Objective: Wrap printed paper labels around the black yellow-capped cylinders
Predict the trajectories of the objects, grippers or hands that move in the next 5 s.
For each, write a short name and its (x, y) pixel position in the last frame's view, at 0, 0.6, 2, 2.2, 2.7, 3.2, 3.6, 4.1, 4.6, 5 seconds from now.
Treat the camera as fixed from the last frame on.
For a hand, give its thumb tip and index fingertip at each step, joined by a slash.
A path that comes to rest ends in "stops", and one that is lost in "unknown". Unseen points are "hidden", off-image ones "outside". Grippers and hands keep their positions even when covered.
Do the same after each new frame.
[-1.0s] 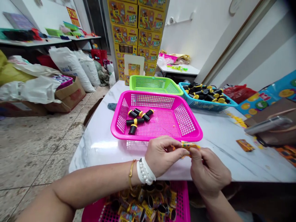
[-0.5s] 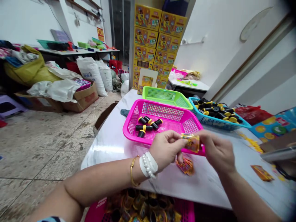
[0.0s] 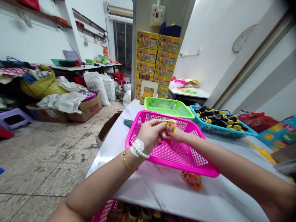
yellow printed label sleeve: (170, 126) (172, 128) (178, 142) (181, 143) (194, 160) (192, 154) (196, 158) (193, 154) (188, 151) (191, 158)
black yellow-capped cylinder: (169, 133) (183, 133) (183, 144) (186, 145) (197, 161) (195, 156) (199, 159) (197, 155) (192, 153) (193, 159)
left hand: (166, 123)/(166, 124) (169, 127)/(169, 129) (191, 143)/(185, 146) (190, 145)/(185, 144) (205, 172)/(197, 161) (198, 155)/(192, 156) (197, 165)/(196, 157) (197, 157)/(193, 149) (197, 155)/(193, 148) (200, 164)/(198, 157)
right hand: (158, 135)/(157, 132) (183, 139)/(175, 123) (186, 150)/(186, 140) (188, 151)/(189, 141) (206, 164)/(200, 153) (201, 166)/(203, 155) (204, 170)/(207, 160) (200, 163)/(204, 154) (197, 161)/(198, 150) (198, 155)/(196, 155)

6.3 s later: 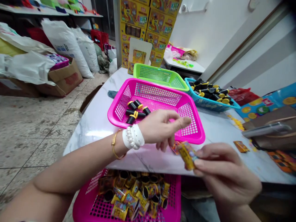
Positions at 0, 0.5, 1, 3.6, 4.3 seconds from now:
yellow printed label sleeve: hidden (177, 146) (190, 125) (195, 213) (196, 217)
black yellow-capped cylinder: (146, 110) (146, 110) (146, 110) hidden outside
left hand: (200, 121)/(184, 131) (182, 117)/(174, 123) (191, 130)/(186, 131) (191, 203)/(196, 205) (196, 208)/(192, 210)
right hand: (188, 167)/(191, 164) (175, 147)/(173, 144) (193, 135)/(199, 124) unknown

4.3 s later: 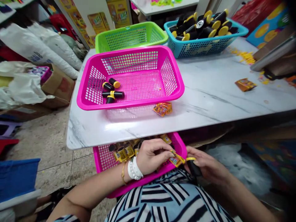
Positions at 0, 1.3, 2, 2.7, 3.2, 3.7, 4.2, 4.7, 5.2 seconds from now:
yellow printed label sleeve: (177, 160) (151, 143) (145, 141) (134, 136) (138, 136) (141, 137) (142, 140) (142, 137) (149, 146)
black yellow-capped cylinder: (193, 167) (163, 146) (154, 150) (163, 127) (153, 130) (149, 138) (143, 142) (144, 137) (150, 148)
left hand: (175, 154)/(175, 156) (142, 143)/(141, 143) (142, 145)/(142, 145) (132, 139)/(134, 140) (137, 135)/(139, 137) (134, 133)/(139, 137) (146, 141)/(146, 136) (147, 142)/(148, 136) (145, 146)/(152, 142)
right hand: (193, 161)/(184, 154) (155, 142)/(155, 141) (149, 146)/(147, 147) (163, 130)/(163, 117) (158, 133)/(157, 120) (153, 144)/(153, 133) (153, 146)/(146, 133) (153, 144)/(150, 135) (157, 155)/(154, 144)

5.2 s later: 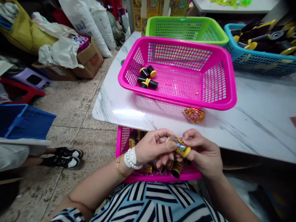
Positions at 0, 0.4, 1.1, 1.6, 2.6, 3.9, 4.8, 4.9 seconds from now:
black yellow-capped cylinder: (153, 84) (153, 84) (153, 84) (153, 84) (150, 83) (166, 114) stops
left hand: (180, 143)/(178, 142) (181, 140)/(175, 146) (184, 139)/(179, 151) (183, 137)/(179, 146) (148, 83)/(148, 84) (172, 136)/(168, 130) (158, 138)/(159, 137) (160, 138)/(160, 138)
right hand: (187, 158)/(187, 145) (182, 157)/(183, 150) (183, 154)/(184, 151) (181, 151)/(187, 137) (198, 85)/(194, 83) (179, 138)/(176, 133) (168, 135)/(169, 143) (168, 136)/(167, 144)

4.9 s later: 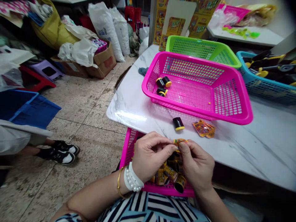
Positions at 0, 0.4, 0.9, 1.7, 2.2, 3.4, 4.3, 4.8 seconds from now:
yellow printed label sleeve: (180, 144) (176, 141) (170, 138) (173, 136) (176, 138) (173, 140) (176, 141) (178, 138)
black yellow-capped cylinder: (179, 124) (179, 124) (179, 124) (190, 138) (190, 143) (190, 147) (188, 149) (193, 146)
left hand: (175, 146)/(174, 146) (173, 145)/(170, 139) (170, 141)/(163, 140) (172, 133)/(168, 140) (177, 133)/(175, 140) (174, 133)/(171, 139) (177, 136)/(175, 141) (178, 134)/(176, 138)
right hand: (180, 145)/(178, 153) (176, 145)/(175, 153) (172, 143)/(171, 150) (192, 143)/(193, 134) (187, 146)/(187, 123) (188, 150)/(182, 134) (188, 153)/(184, 135) (192, 151)/(194, 141)

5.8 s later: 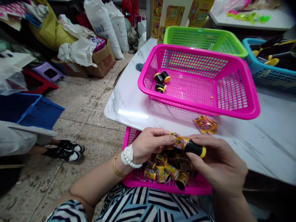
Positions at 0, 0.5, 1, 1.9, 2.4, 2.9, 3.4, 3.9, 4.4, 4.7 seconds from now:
yellow printed label sleeve: (179, 142) (174, 144) (166, 139) (171, 141) (177, 140) (172, 141) (177, 135) (182, 144) (181, 156) (176, 156)
black yellow-capped cylinder: (194, 149) (188, 153) (180, 146) (175, 142) (181, 142) (176, 142) (179, 136) (184, 144) (183, 158) (178, 159)
left hand: (178, 139)/(176, 142) (176, 143)/(172, 146) (177, 146)/(172, 139) (179, 144)/(176, 138) (181, 149)/(181, 137) (183, 143)/(179, 137) (180, 133)/(174, 133) (186, 141)/(179, 143) (184, 155)/(177, 154) (182, 151)/(178, 156)
right hand: (189, 151)/(195, 142) (184, 157)/(189, 147) (182, 152)/(184, 137) (178, 149)/(182, 138) (183, 150)/(188, 141) (179, 150)/(183, 140) (184, 143)/(186, 133) (186, 153)/(185, 138) (190, 163)/(190, 156) (181, 166)/(180, 160)

